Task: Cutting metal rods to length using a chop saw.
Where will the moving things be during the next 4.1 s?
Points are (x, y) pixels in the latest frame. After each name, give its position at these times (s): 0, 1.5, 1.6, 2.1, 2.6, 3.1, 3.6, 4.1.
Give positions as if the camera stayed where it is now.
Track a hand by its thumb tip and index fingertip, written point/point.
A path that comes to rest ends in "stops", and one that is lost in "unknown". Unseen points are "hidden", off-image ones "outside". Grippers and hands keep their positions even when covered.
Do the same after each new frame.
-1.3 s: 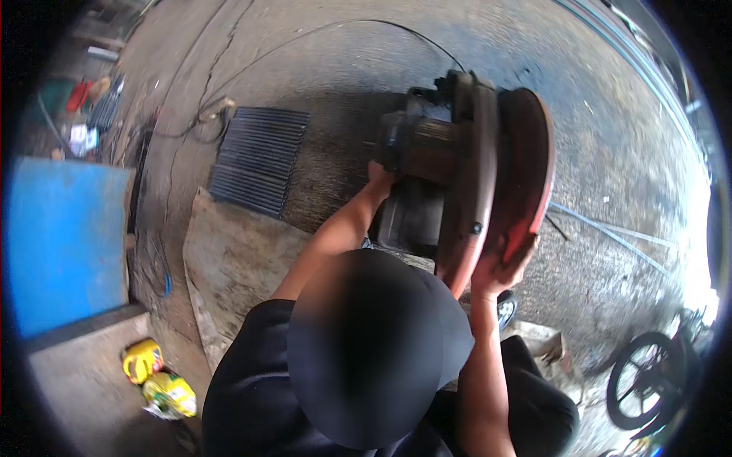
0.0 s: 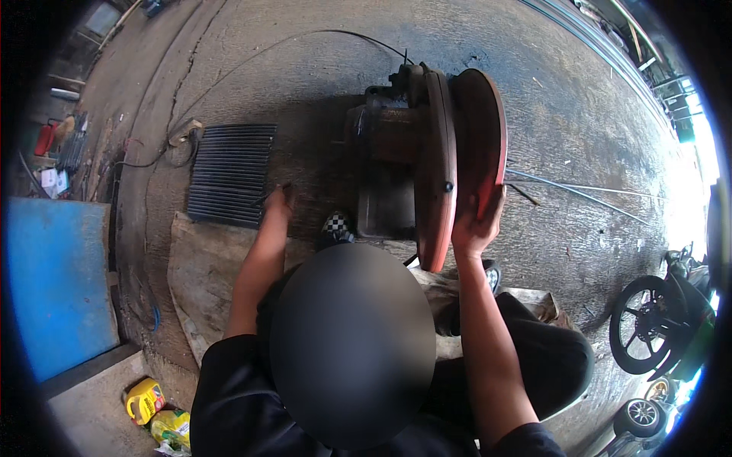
short dark metal rod: (272, 194) (310, 208) stops
left hand: (279, 180)/(285, 183) (458, 210)/(475, 191) (459, 211)/(475, 192) (459, 211)/(476, 193) (459, 211)/(476, 193) (460, 212)/(477, 194) (459, 212)/(475, 193) (447, 206)/(432, 188)
right hand: (474, 197)/(499, 186) (413, 242)/(414, 243) (420, 250)/(432, 249) (409, 255)/(431, 247) (399, 247)/(416, 244) (411, 239)/(415, 244) (410, 241)/(409, 242) (414, 240)/(409, 238)

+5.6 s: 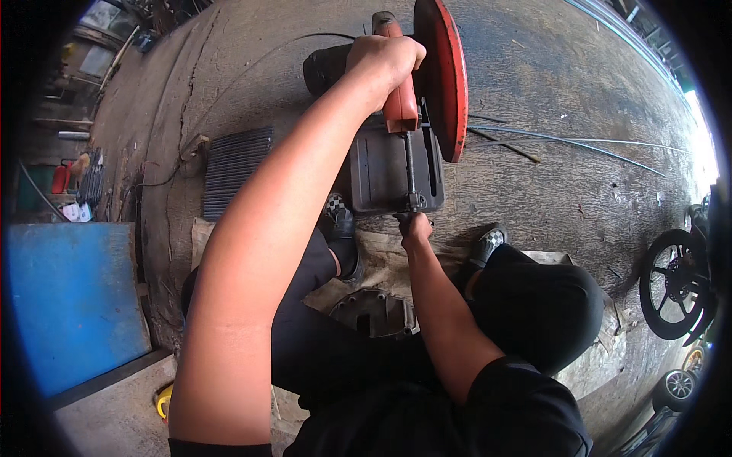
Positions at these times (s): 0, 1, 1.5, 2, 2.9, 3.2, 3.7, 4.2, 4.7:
red chop saw: (400, 103) (401, 106) (404, 102) (403, 108) (405, 117) stops
left hand: (415, 61)/(407, 66) (409, 76)/(390, 70) (418, 131)/(386, 105) (419, 161)/(391, 127) (420, 177)/(395, 144) (420, 179)/(395, 147) stops
right hand: (414, 212)/(410, 212) (446, 63)/(458, 48) (442, 111)/(461, 85) (441, 137)/(460, 112) (438, 147)/(458, 127) stops

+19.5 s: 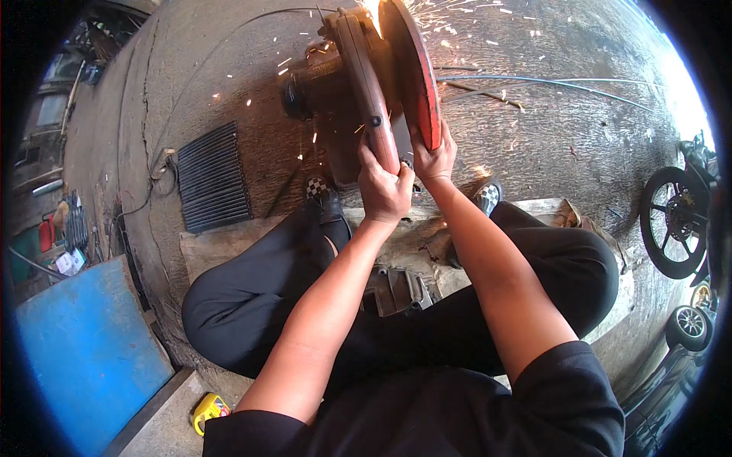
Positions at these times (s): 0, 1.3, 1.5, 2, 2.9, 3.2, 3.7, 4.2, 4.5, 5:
red chop saw: (374, 94) (362, 58) (363, 54) (358, 49) (358, 49) (358, 49) (358, 49) (358, 49) (369, 51) (363, 50)
short steel rod: hidden (335, 99) (335, 99) (335, 99) (257, 127) (239, 166) outside (507, 100) (489, 101) (480, 112)
left hand: (400, 163)/(364, 128) (336, 145)/(335, 136) (365, 191)/(361, 183) (324, 141)/(326, 148) (226, 137)/(231, 137) (209, 178)/(218, 174) (363, 176)/(366, 226) outside outside outside
right hand: (414, 133)/(427, 112) (414, 184)/(386, 186) (400, 169)/(391, 169) (355, 251)/(360, 246) (340, 193)/(339, 171) (267, 166)/(270, 157) outside (462, 70)/(460, 76) (437, 85)/(433, 93) (424, 101)/(417, 115)

